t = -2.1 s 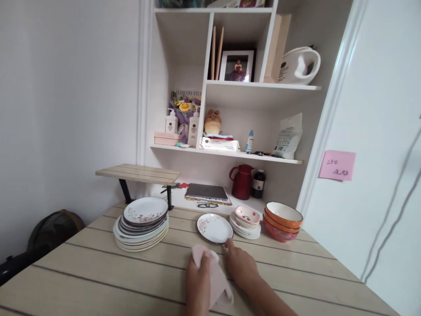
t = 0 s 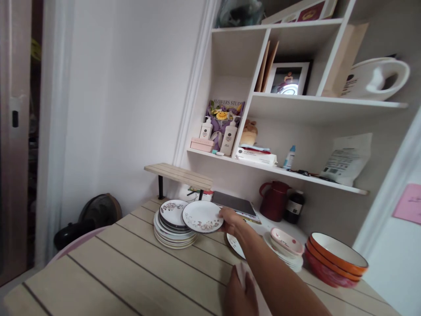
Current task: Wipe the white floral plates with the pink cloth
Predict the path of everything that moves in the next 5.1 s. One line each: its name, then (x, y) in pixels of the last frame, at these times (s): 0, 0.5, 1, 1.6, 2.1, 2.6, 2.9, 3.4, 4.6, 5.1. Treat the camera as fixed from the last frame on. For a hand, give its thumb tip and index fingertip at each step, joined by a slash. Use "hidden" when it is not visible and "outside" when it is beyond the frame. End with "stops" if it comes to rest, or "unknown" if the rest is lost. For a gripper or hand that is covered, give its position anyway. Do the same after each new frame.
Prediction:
pink cloth: hidden (256, 306) (228, 257) (224, 253) (241, 268) (252, 275) (266, 271) (248, 275) (262, 300) (249, 291)
white floral plate with dark rim: (203, 216) (251, 261) (275, 296) (273, 299) (305, 286) (300, 285) (301, 292) (290, 302) (292, 293) (285, 295)
right hand: (215, 219)/(212, 211) (268, 269)/(260, 252) (291, 300)/(280, 279) (284, 292)/(267, 289) (315, 293)/(311, 290) (311, 284)/(303, 281) (307, 285)/(299, 281) (298, 290)/(290, 287) (301, 288)/(288, 282) (294, 304)/(277, 273)

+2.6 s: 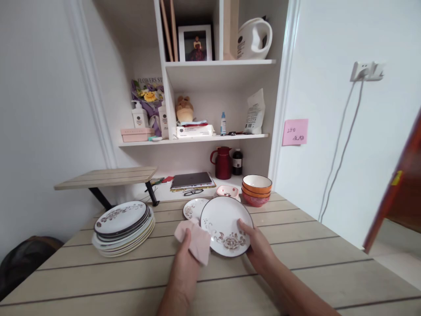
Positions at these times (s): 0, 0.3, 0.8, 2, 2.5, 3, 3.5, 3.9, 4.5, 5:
pink cloth: (195, 240) (203, 231) (196, 240) (204, 254) (191, 255) (196, 259) (193, 251) (195, 254) (194, 257) (198, 259)
white floral plate with dark rim: (226, 226) (225, 232) (218, 244) (216, 236) (209, 240) (216, 254) (211, 248) (210, 245) (214, 258) (218, 263)
left hand: (190, 229)/(196, 223) (190, 228)/(198, 218) (191, 238)/(185, 233) (201, 234)/(199, 230) (191, 236)/(191, 231) (197, 241)/(199, 232) (189, 236)/(193, 229) (194, 237)/(195, 230) (197, 240)/(198, 234) (202, 241)/(202, 237)
right hand: (237, 220)/(235, 220) (233, 223)/(232, 222) (225, 231)/(224, 231) (226, 229)/(222, 228) (217, 245)/(213, 226) (213, 231)/(209, 223) (221, 233)/(222, 226) (223, 233)/(222, 224) (226, 248)/(220, 223) (226, 246)/(222, 227)

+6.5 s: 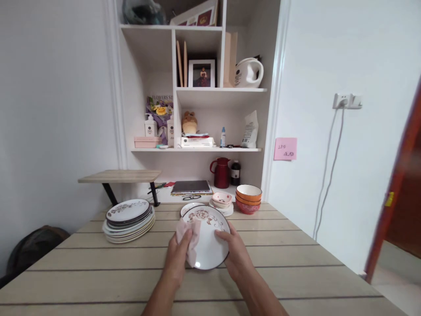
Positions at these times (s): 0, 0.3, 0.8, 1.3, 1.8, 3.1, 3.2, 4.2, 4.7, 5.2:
pink cloth: (190, 240) (192, 244) (193, 240) (192, 240) (191, 241) (189, 243) (196, 247) (192, 240) (187, 239) (188, 239)
white floral plate with dark rim: (205, 237) (207, 252) (206, 253) (207, 239) (207, 251) (205, 254) (209, 266) (208, 244) (204, 243) (203, 251)
left hand: (194, 231)/(193, 227) (197, 235)/(198, 234) (196, 232)/(196, 231) (194, 231)/(192, 226) (194, 232)/(193, 230) (194, 234)/(196, 231) (200, 240)/(201, 237) (193, 232)/(197, 228) (189, 231)/(191, 226) (191, 232)/(191, 228)
right hand: (216, 231)/(216, 218) (214, 232)/(211, 224) (213, 230)/(211, 228) (218, 227)/(220, 221) (213, 234)/(211, 225) (214, 237)/(212, 223) (213, 239)/(210, 229) (219, 228)/(222, 220) (207, 233)/(205, 224) (204, 224)/(202, 224)

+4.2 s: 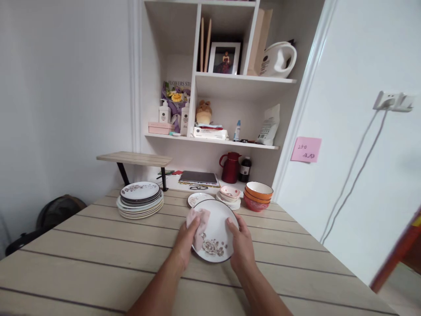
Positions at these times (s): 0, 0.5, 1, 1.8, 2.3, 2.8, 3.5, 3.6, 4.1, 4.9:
pink cloth: (199, 225) (195, 223) (196, 224) (195, 222) (204, 223) (200, 257) (200, 257) (200, 257) (202, 246) (229, 245)
white floral plate with dark rim: (214, 231) (211, 229) (209, 237) (207, 222) (206, 211) (221, 225) (192, 212) (187, 208) (189, 211) (189, 216)
left hand: (200, 218)/(204, 215) (197, 216)/(198, 213) (199, 217)/(198, 214) (195, 217)/(193, 215) (206, 218)/(201, 211) (193, 214)/(184, 208) (181, 212)/(184, 204) (177, 212)/(180, 204) (177, 211)/(180, 205) (180, 216)/(181, 210)
right hand: (227, 218)/(230, 211) (215, 220)/(213, 212) (212, 212)/(209, 212) (223, 213)/(221, 212) (219, 208)/(214, 207) (234, 213)/(230, 212) (218, 187)/(210, 190) (220, 190)/(214, 191) (211, 216)/(212, 214) (249, 215)/(240, 213)

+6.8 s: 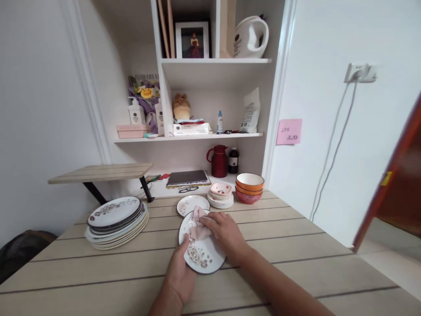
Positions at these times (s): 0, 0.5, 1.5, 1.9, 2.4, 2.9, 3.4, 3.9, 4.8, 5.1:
pink cloth: (199, 226) (194, 255) (198, 244) (205, 226) (196, 249) (208, 228) (197, 247) (207, 234) (203, 227) (200, 232)
white floral plate with dark rim: (203, 242) (201, 237) (209, 248) (205, 243) (210, 246) (201, 239) (209, 242) (202, 241) (214, 259) (214, 256)
left hand: (195, 234)/(200, 227) (191, 234)/(197, 229) (194, 230)/(205, 229) (190, 230)/(198, 225) (191, 229)/(203, 226) (186, 230)/(195, 225) (193, 229)/(203, 228) stops
right hand: (210, 230)/(199, 223) (199, 263)/(193, 253) (202, 245)/(191, 235) (212, 231)/(205, 222) (200, 254)/(194, 246) (214, 232)/(210, 225) (200, 251)/(191, 241) (210, 239)/(209, 231) (209, 236)/(200, 230) (205, 240)/(196, 236)

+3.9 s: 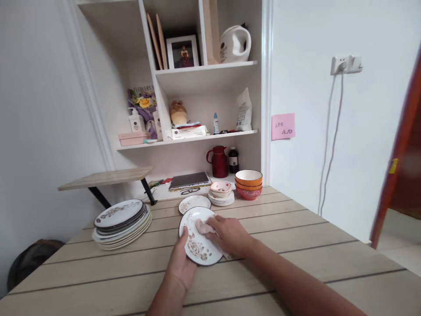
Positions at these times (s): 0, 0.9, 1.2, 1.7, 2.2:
pink cloth: (206, 228) (202, 221) (199, 226) (213, 226) (201, 254)
white floral plate with dark rim: (203, 236) (214, 251) (214, 249) (204, 238) (207, 237)
right hand: (209, 233)/(209, 227) (209, 230)/(200, 225) (205, 234)/(196, 231) (220, 232)/(214, 226) (204, 256)/(195, 253)

